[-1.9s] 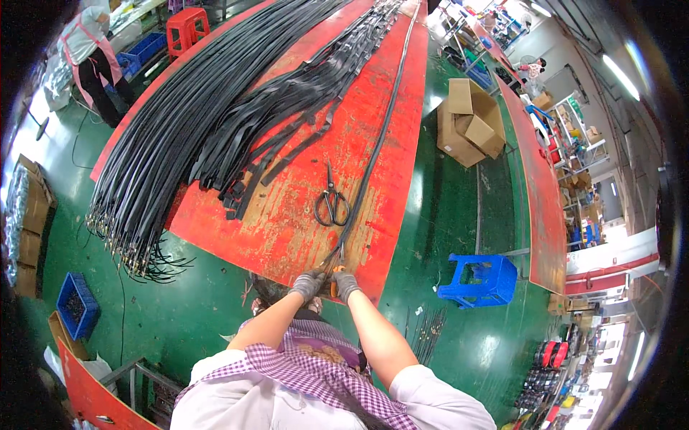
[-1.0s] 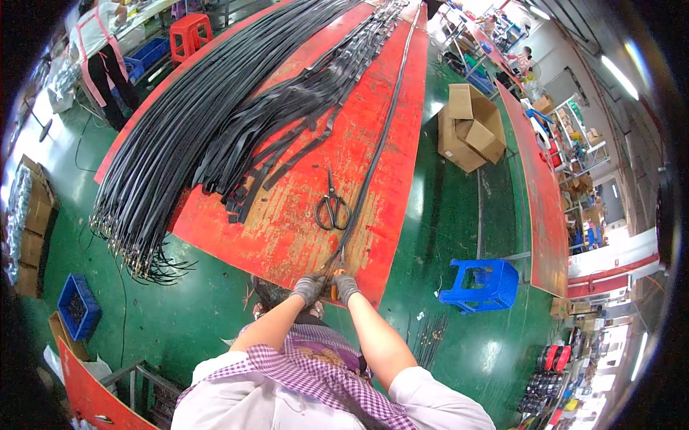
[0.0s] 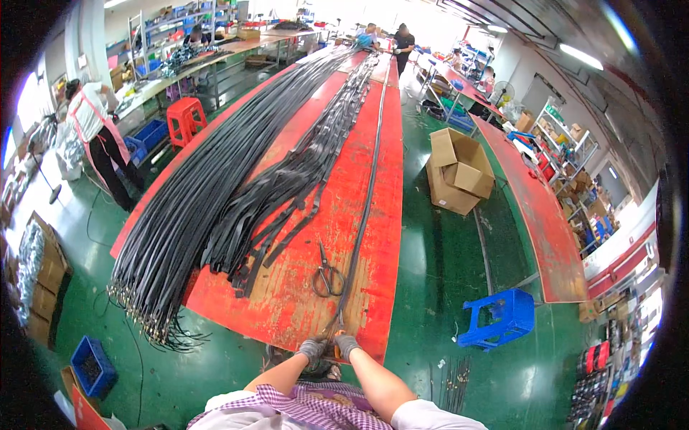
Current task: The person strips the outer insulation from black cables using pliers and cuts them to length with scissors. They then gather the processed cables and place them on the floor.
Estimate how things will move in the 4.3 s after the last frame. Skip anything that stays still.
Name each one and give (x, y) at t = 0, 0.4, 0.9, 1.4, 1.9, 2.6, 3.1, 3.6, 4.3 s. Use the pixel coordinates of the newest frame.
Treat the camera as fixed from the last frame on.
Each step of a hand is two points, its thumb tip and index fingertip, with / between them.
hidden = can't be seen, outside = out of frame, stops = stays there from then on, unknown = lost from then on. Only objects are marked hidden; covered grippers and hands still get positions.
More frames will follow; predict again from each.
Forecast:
orange-handled pliers: (340, 332) (333, 333) stops
left hand: (327, 342)/(329, 340) (323, 341)/(327, 337) (321, 342)/(322, 339) (325, 341)/(327, 338) (311, 341)/(315, 341) (325, 342)/(328, 339) stops

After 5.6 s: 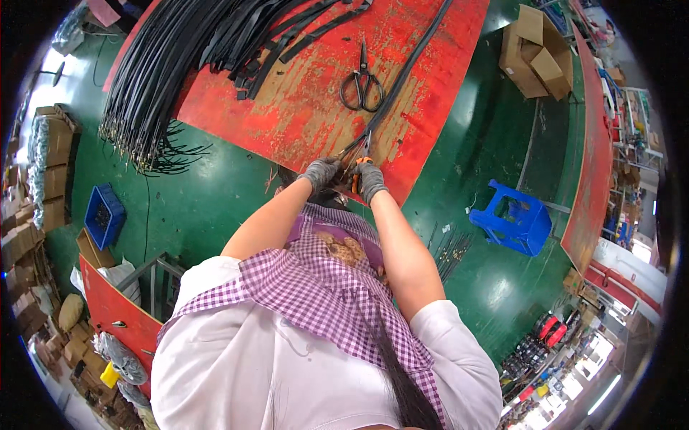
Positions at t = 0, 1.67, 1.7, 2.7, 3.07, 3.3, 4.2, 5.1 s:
long black sheathed cable: (407, 70) (416, 54) (415, 52) (413, 61) (408, 73) (407, 72) (412, 72) (430, 40)
left hand: (340, 164)/(341, 166) (337, 165)/(335, 163) (336, 165)/(334, 163) (345, 162)/(343, 162) (344, 162)/(343, 160) (343, 161)/(344, 161) (346, 150)/(352, 153) (368, 136)/(368, 141)

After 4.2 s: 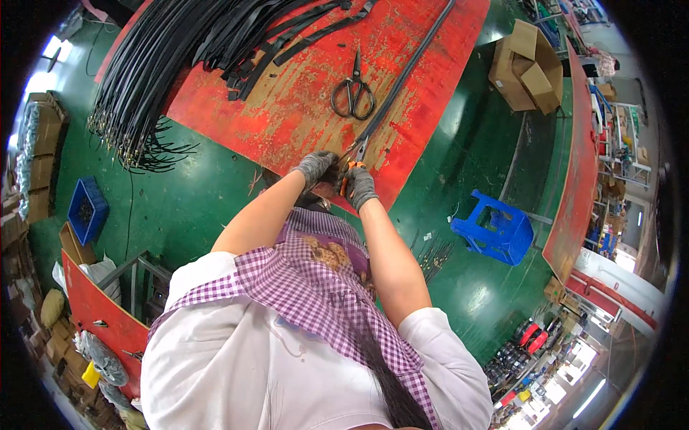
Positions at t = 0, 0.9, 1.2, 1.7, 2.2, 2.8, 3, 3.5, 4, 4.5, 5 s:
orange-handled pliers: (354, 166) (353, 163) (356, 163) (365, 155) (376, 146) (377, 140) (385, 141) (384, 135) (387, 133) (391, 129) (406, 124)
long black sheathed cable: (402, 81) (421, 50) (419, 50) (421, 48) (424, 54) (414, 53) (421, 56) (416, 52) (422, 48) stops
left hand: (332, 157)/(337, 159) (355, 143)/(354, 148) (354, 143)/(348, 147) (360, 139)/(359, 141) (366, 128)/(370, 131) (377, 124)/(373, 127) (379, 127)/(374, 129) (377, 120)/(371, 124) (381, 114)/(373, 116) (390, 121)/(384, 121) (393, 118)/(386, 120)
right hand: (348, 170)/(347, 169) (347, 165)/(344, 166) (347, 167)/(344, 164) (354, 163)/(352, 159) (362, 154)/(360, 149) (368, 148)/(366, 146) (374, 146)/(369, 148) (379, 142)/(377, 141) (378, 136)/(376, 139) (387, 129)/(382, 136) (403, 128)/(397, 133)

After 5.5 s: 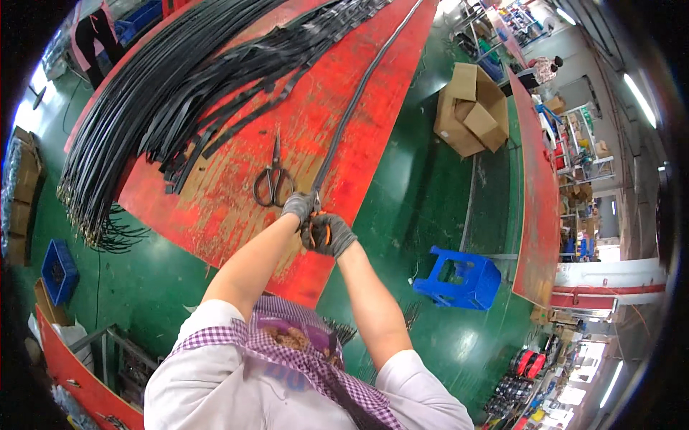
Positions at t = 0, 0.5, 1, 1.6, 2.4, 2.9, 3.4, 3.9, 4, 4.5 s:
orange-handled pliers: (318, 214) (317, 216) (322, 208) (316, 214) (308, 223) (311, 224) (312, 214) (324, 200) stops
long black sheathed cable: (348, 113) (354, 92) (346, 98) (329, 132) (336, 129) (344, 118) (349, 104) (348, 108) (343, 114) (341, 115)
left hand: (315, 188)/(311, 205) (316, 195)/(311, 207) (314, 197)/(308, 199) (313, 197)/(307, 200) (296, 224)/(297, 223) (299, 216)/(293, 215) (313, 195)/(307, 199) (316, 183)/(311, 184) stops
right hand: (317, 220)/(311, 219) (320, 221)/(309, 217) (314, 218)/(313, 221) (311, 219)/(308, 219) (300, 230)/(300, 231) (305, 230)/(302, 232) (306, 224)/(304, 220) (315, 208)/(314, 205) (315, 212)/(315, 209) (313, 212)/(313, 210)

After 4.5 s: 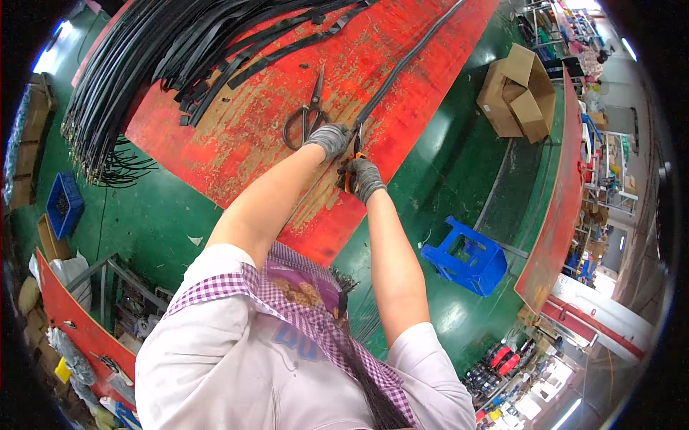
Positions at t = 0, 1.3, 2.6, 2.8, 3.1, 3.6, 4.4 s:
orange-handled pliers: (356, 156) (365, 157) (359, 153) (361, 153) (362, 152) (362, 154) (371, 148)
long black sheathed cable: (399, 67) (417, 65) (414, 60) (417, 60) (420, 52) (421, 53) (428, 50)
left hand: (351, 135)/(345, 134) (367, 137)/(361, 136) (360, 138)/(355, 138) (360, 138)/(356, 139) (361, 137)/(357, 139) (361, 138)/(353, 140) (377, 130)/(367, 133)
right hand: (347, 165)/(347, 162) (354, 155)/(350, 154) (356, 149)/(346, 150) (356, 149)/(345, 152) (356, 147)/(345, 149) (355, 149)/(345, 151) (363, 141)/(353, 143)

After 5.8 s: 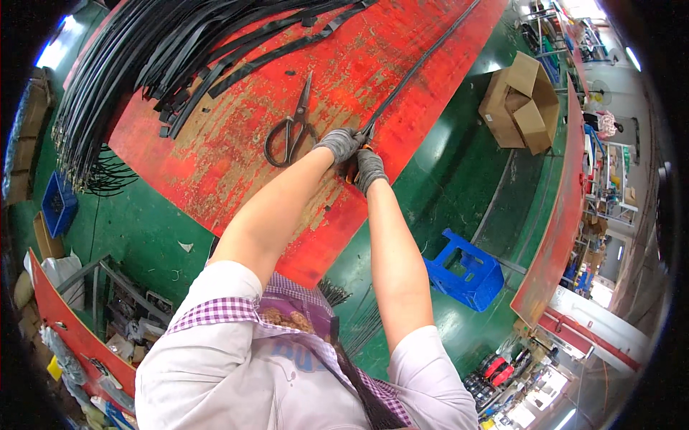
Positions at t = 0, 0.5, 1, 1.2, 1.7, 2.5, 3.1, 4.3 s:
long black sheathed cable: (415, 70) (413, 67) (429, 47) (430, 50) (432, 53) (423, 51) (419, 68) (417, 75)
left hand: (363, 138)/(354, 138) (357, 148)/(353, 135) (358, 145)/(357, 135) (357, 140)/(353, 136) (354, 136)/(348, 134) (354, 135)/(348, 137) (348, 133)/(347, 126) (364, 136)/(357, 142)

